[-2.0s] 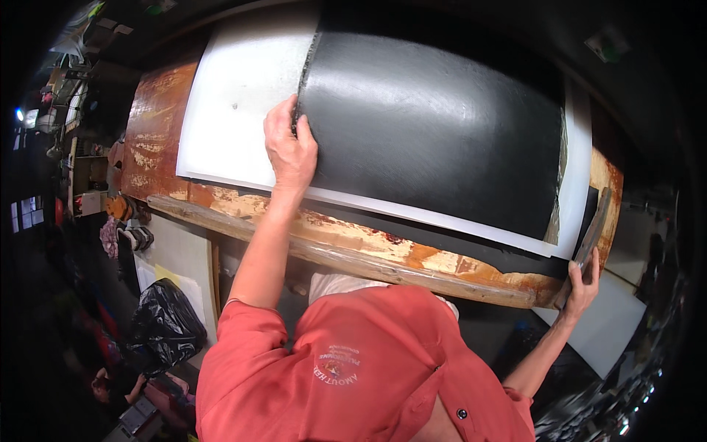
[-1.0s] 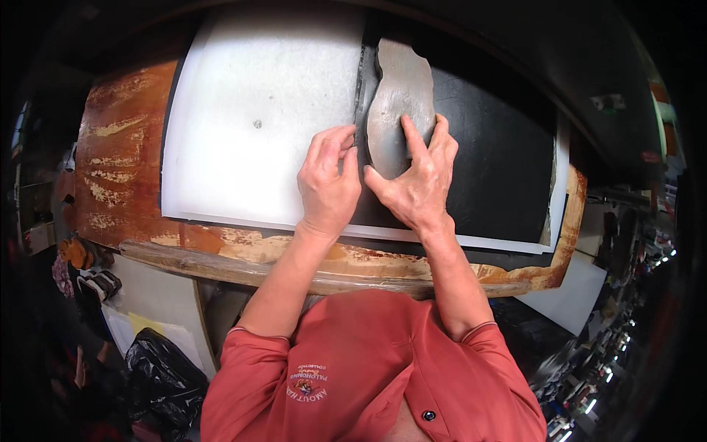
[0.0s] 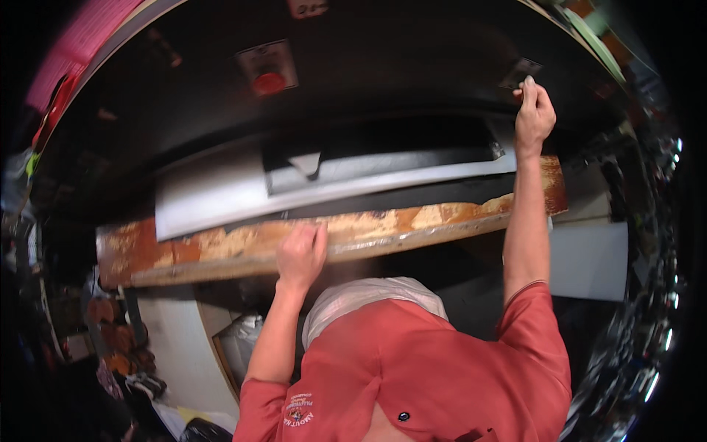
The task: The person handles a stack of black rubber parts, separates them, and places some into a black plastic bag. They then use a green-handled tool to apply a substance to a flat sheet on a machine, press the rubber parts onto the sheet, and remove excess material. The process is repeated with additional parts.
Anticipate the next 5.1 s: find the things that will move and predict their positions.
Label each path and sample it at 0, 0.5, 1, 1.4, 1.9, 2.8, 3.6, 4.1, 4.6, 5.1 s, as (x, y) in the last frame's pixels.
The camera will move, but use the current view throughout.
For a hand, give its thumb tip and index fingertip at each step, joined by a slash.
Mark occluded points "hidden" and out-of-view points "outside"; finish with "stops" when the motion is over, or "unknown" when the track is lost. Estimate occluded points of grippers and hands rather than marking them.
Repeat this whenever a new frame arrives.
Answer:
sole-shaped metal cutting die: (306, 164) (306, 164) (306, 164) (306, 164) (286, 131) (316, 103) (340, 104) (348, 118) (362, 152) (362, 152)
worn wooden sliding tray: (348, 232) (329, 235) (333, 239) (300, 250) (283, 245) (283, 245) (283, 245) (283, 245) (357, 236) (331, 224)
left hand: (321, 227)/(316, 238) (316, 227)/(308, 240) (325, 232)/(312, 243) (330, 247)/(321, 254) (273, 177)/(268, 160) (305, 177)/(311, 150) (320, 181)/(311, 152) (309, 236)/(311, 236) (308, 236)/(306, 240) (311, 212)/(302, 222)
right hand: (530, 77)/(520, 86) (453, 212)/(456, 221) (454, 210)/(458, 218) (461, 206)/(458, 217) (287, 174)/(299, 123) (333, 119)/(332, 99) (348, 157)/(353, 117) (354, 170)/(369, 129) (494, 89)/(490, 90) (459, 196)/(460, 200)

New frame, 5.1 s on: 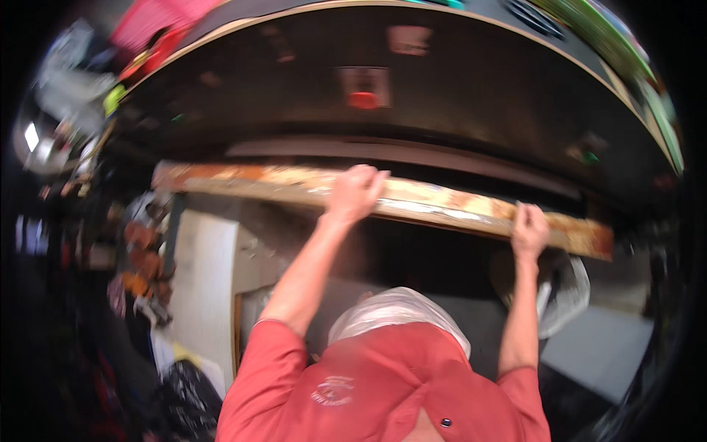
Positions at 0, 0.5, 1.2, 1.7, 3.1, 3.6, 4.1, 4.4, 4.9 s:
sole-shaped metal cutting die: (445, 129) (445, 129) (445, 129) (433, 94) (486, 99) (491, 111) (500, 141) hidden hidden
worn wooden sliding tray: (398, 193) (361, 170) (378, 225) (408, 249) (408, 249) (408, 249) (434, 233) (441, 212) (445, 210)
left hand: (384, 174)/(372, 182) (392, 161)/(381, 166) (389, 211)/(380, 217) (418, 138)/(414, 115) (446, 157)/(446, 122) (422, 173)/(427, 154) (415, 215)/(406, 220) (411, 198)/(401, 204) (414, 190)/(396, 200)
right hand: (522, 206)/(522, 211) (522, 190)/(522, 196) (513, 189)/(514, 184) (431, 140)/(452, 101) (481, 148)/(491, 114) (480, 150)/(506, 123) (567, 117)/(569, 117) (572, 166)/(570, 167) (530, 214)/(531, 219)

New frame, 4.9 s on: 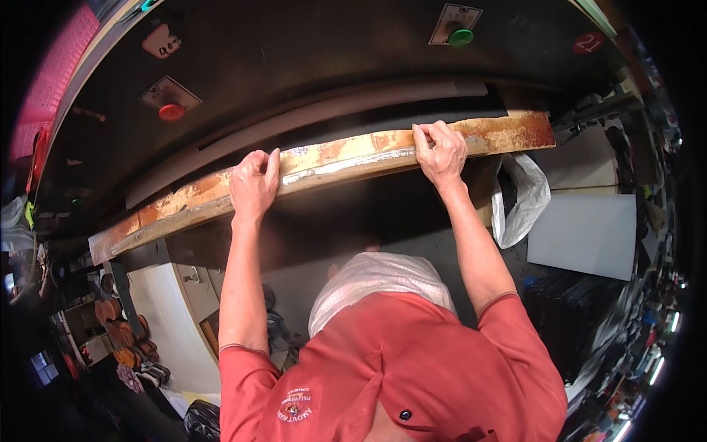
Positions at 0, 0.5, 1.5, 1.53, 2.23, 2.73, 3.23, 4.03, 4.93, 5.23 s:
sole-shaped metal cutting die: hidden hidden (320, 26) (319, 26) (359, 14) (403, 5) (383, 19) (388, 30) stops
worn wooden sliding tray: (331, 157) (330, 154) (333, 210) stops
left hand: (276, 152)/(265, 167) (275, 150)/(265, 166) (316, 68)/(310, 51) (319, 69)/(311, 51) (347, 77)/(331, 51) (340, 77)/(325, 48) (364, 48)/(362, 33) (322, 52)/(318, 51) (340, 45)/(327, 49) (341, 46)/(329, 50)
right hand: (416, 129)/(420, 133) (415, 130)/(418, 134) (332, 73)/(344, 32) (333, 71)/(345, 32) (373, 30)/(375, 18) (400, 20)/(417, 1) (381, 62)/(393, 32) (379, 80)/(401, 52) (384, 74)/(412, 41) (385, 73)/(400, 43)

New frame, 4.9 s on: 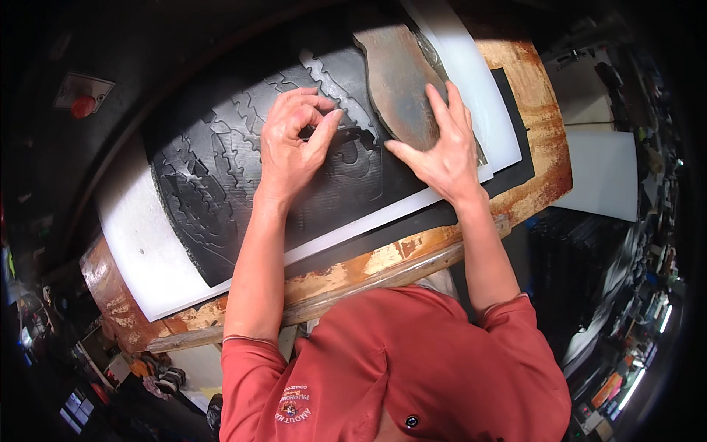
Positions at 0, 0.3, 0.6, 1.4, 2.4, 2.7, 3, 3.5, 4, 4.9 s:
sole-shaped metal cutting die: (403, 83) (402, 89) (401, 89) (425, 140) (425, 140) (425, 140) (425, 140) (397, 81) (428, 70) (513, 106)
worn wooden sliding tray: (353, 271) (353, 271) (353, 271) (350, 244) (353, 225) (347, 236) (345, 251) (307, 283) stops
left hand: (336, 116)/(319, 127) (338, 118)/(322, 128) (334, 117)/(322, 114) (340, 268)/(334, 279) (341, 253)/(324, 259) (343, 256)/(329, 262) (351, 264)/(339, 274) (380, 213)/(376, 197) (403, 171)/(389, 135) (229, 226)/(201, 220)
right hand: (400, 146)/(435, 92) (401, 146)/(420, 97) (401, 146)/(421, 94) (489, 109)/(494, 104) (448, 204)/(449, 205) (450, 206)/(450, 206) (448, 205)/(454, 202) (399, 133)/(417, 63) (451, 115)/(445, 52) (512, 129)/(519, 91)

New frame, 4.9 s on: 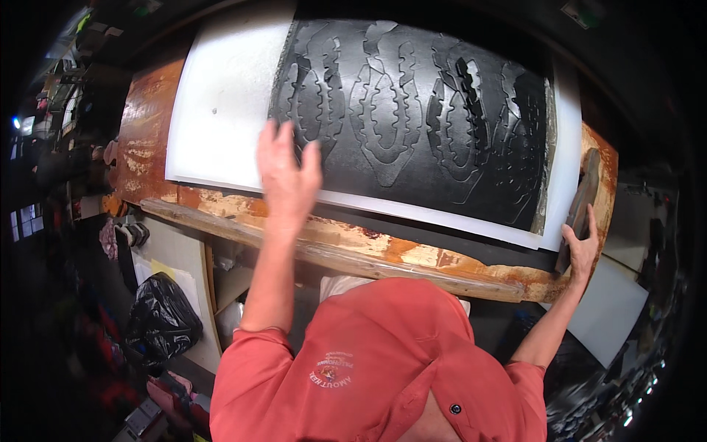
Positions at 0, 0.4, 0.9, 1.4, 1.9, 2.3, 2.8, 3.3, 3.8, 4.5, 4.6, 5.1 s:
large black rubber sheet: (422, 116) (427, 114) (412, 108) (405, 109) (405, 109) (405, 109) (405, 109) (410, 136) (400, 137) (407, 132) (406, 137) (422, 130)
black notched rubber cutout 1: (315, 94) (315, 94) (315, 97) (330, 86) (324, 85) (373, 81) (536, 82) hidden hidden hidden hidden hidden
black notched rubber cutout 2: (386, 108) (386, 108) (386, 108) (386, 108) (386, 108) (386, 108) (386, 108) (383, 105) (380, 94) (387, 98) (393, 100) (410, 81)
U-shaped toothed rubber strip 1: hidden hidden hidden hidden hidden (325, 105) (309, 125) stops
left hand: (319, 143)/(299, 121) (277, 146)/(275, 136) (281, 147)/(289, 135) (312, 117)/(323, 113) (311, 115)/(321, 116) (312, 123)/(319, 121) (322, 155)/(298, 125) (343, 140)/(348, 149) (344, 127)/(358, 136) (338, 127)/(355, 135) (329, 135)/(344, 139) (407, 130)/(402, 116)
right hand: (568, 226)/(589, 203) (431, 158)/(434, 133) (332, 123)/(331, 117) (363, 98)/(358, 94) (327, 126)/(342, 90) (406, 92)/(401, 94) (538, 126)/(537, 122) (400, 149)/(397, 141) (384, 131)/(396, 133) (377, 132)/(391, 134) (379, 128)/(392, 134) (421, 112)/(411, 122)

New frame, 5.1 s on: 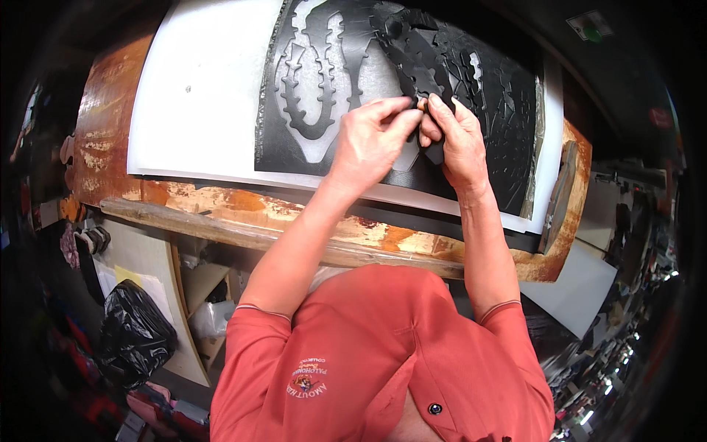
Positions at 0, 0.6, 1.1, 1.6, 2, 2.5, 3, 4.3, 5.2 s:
black notched rubber cutout 2: (418, 66) (415, 75) (477, 79) (546, 126) hidden hidden hidden hidden hidden
black notched rubber cutout 3: (483, 99) (483, 99) (483, 99) (483, 99) (488, 106) (503, 100) (523, 114) (600, 149) hidden
black notched rubber cutout 4: (513, 133) (513, 133) (513, 133) (513, 133) (513, 133) (513, 133) (513, 133) (513, 133) (505, 119)
U-shaped toothed rubber strip 2: hidden hidden (352, 86) (400, 108) (391, 106) stops
left hand: (414, 115)/(404, 101) (405, 120)/(412, 120) (350, 110)/(360, 103) (397, 169)/(390, 132) (431, 147)/(427, 149) (436, 144)/(435, 136) (491, 161)/(468, 137) (418, 130)/(426, 121) (491, 156)/(482, 144)
right hand: (429, 99)/(417, 108) (399, 118)/(431, 111) (494, 99)/(481, 111) (522, 153)/(523, 150) (459, 156)/(469, 145) (472, 143)/(473, 143) (494, 140)/(478, 145) (608, 148)/(594, 149) (500, 169)/(512, 161)

